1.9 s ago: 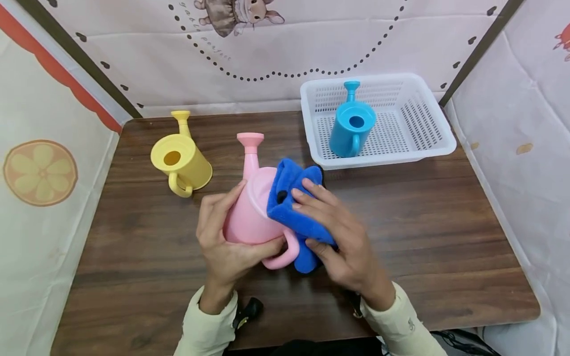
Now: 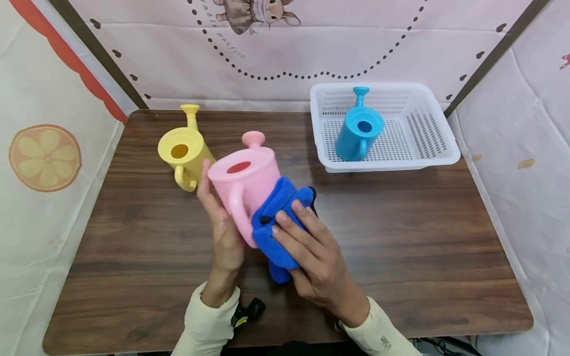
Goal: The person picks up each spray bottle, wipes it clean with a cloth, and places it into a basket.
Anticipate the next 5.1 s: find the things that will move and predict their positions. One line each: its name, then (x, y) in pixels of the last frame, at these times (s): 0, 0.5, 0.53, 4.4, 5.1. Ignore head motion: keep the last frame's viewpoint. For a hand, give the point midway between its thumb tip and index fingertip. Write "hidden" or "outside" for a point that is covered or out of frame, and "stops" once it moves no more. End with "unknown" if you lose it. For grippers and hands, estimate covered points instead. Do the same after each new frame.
pink watering can: (248, 188) (239, 184) (239, 184) (293, 227) (303, 126)
blue cloth: (280, 223) (278, 221) (280, 221) (352, 191) (344, 210)
left hand: (216, 179) (208, 182) (208, 182) (270, 228) (293, 118)
right hand: (268, 238) (266, 235) (267, 236) (339, 181) (347, 192)

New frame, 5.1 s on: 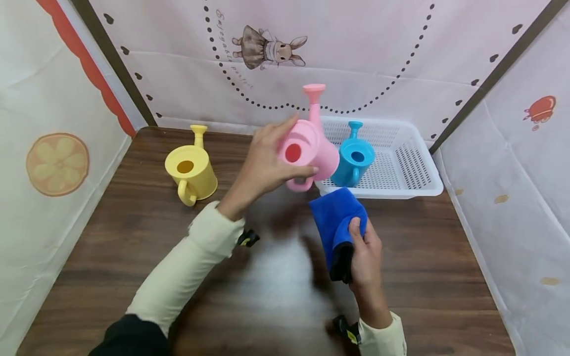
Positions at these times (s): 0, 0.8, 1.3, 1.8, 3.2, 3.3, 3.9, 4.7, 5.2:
pink watering can: (309, 150) (354, 141) (346, 163) stops
yellow watering can: (191, 171) (191, 171) (191, 171) (191, 171) (257, 206) (262, 212) (274, 231) (288, 234) (275, 221)
blue cloth: (338, 227) (347, 224) (343, 224) (339, 227) (298, 227) (304, 220) (310, 222) (317, 210) (297, 212)
left hand: (297, 143) (347, 134) (342, 159) unknown
right hand: (342, 211) (350, 211) (348, 210) (343, 213) (293, 217) (298, 211) (302, 215) (309, 211) (280, 219)

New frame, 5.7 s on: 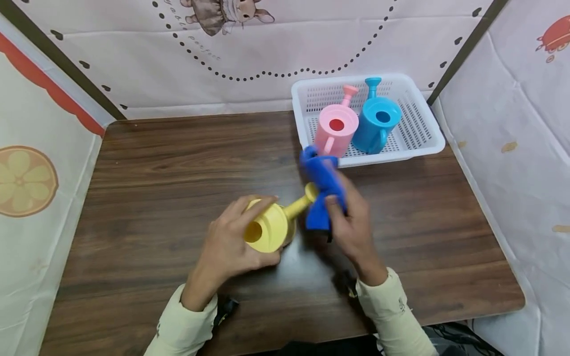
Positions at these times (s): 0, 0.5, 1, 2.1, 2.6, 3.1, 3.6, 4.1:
yellow watering can: (269, 223) (264, 213) (254, 195) (271, 204) (282, 207) (277, 188) (247, 208) (233, 189)
blue cloth: (322, 188) (308, 186) (280, 209) (314, 206) (326, 197) (327, 197) (274, 208) (258, 226)
left hand: (267, 223) (261, 211) (251, 194) (255, 202) (252, 200) (231, 177) (225, 180) (201, 174)
right hand: (311, 180) (302, 198) (269, 232) (299, 193) (309, 179) (313, 190) (254, 203) (242, 228)

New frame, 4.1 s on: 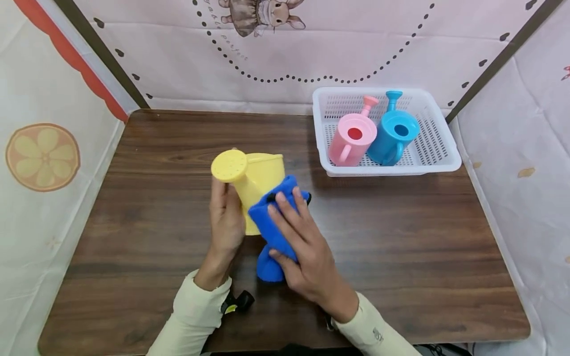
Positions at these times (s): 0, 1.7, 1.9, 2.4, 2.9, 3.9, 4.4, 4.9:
yellow watering can: (256, 186) (264, 189) (268, 193) (278, 198) (287, 205) (282, 194) (273, 225) (275, 209)
blue cloth: (277, 223) (295, 214) (303, 209) (322, 203) (329, 194) (344, 201) (314, 221) (319, 205)
left hand: (226, 168) (260, 202) (272, 193) (271, 190) (271, 202) (256, 185) (276, 219) (271, 211)
right hand: (262, 224) (285, 211) (296, 202) (308, 196) (321, 180) (340, 192) (295, 205) (298, 185)

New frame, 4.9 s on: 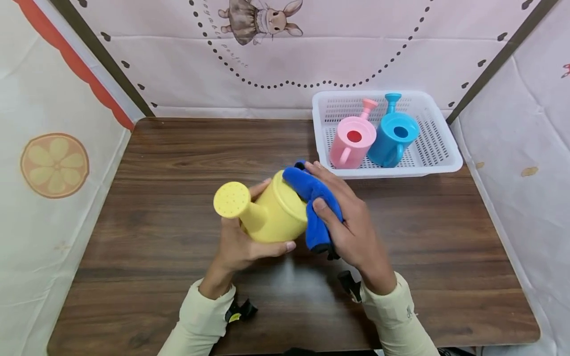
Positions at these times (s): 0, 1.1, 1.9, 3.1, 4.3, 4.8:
yellow watering can: (273, 210) (274, 226) hidden (252, 176) (279, 201) (264, 178)
blue cloth: (316, 206) (300, 213) (296, 204) (285, 212) hidden hidden
right hand: (295, 186) (285, 198) (279, 204) (267, 226) unknown

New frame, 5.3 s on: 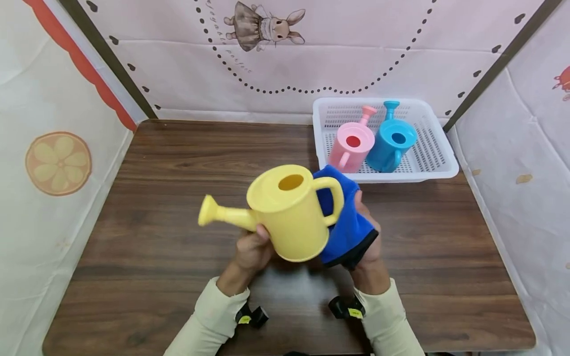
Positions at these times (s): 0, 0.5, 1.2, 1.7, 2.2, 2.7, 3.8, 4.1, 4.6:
yellow watering can: (289, 212) (263, 194) (265, 198) (258, 195) (294, 231) (277, 222) (291, 228) (280, 208) (284, 213)
blue cloth: (346, 223) (296, 226) (294, 217) (289, 228) (296, 218) (303, 208) (334, 223) stops
left hand: (257, 208) (245, 187) (255, 194) (244, 186) (275, 220) (279, 210) (283, 222) (259, 204) (261, 208)
right hand: (331, 190) (290, 211) (280, 218) (276, 238) unknown

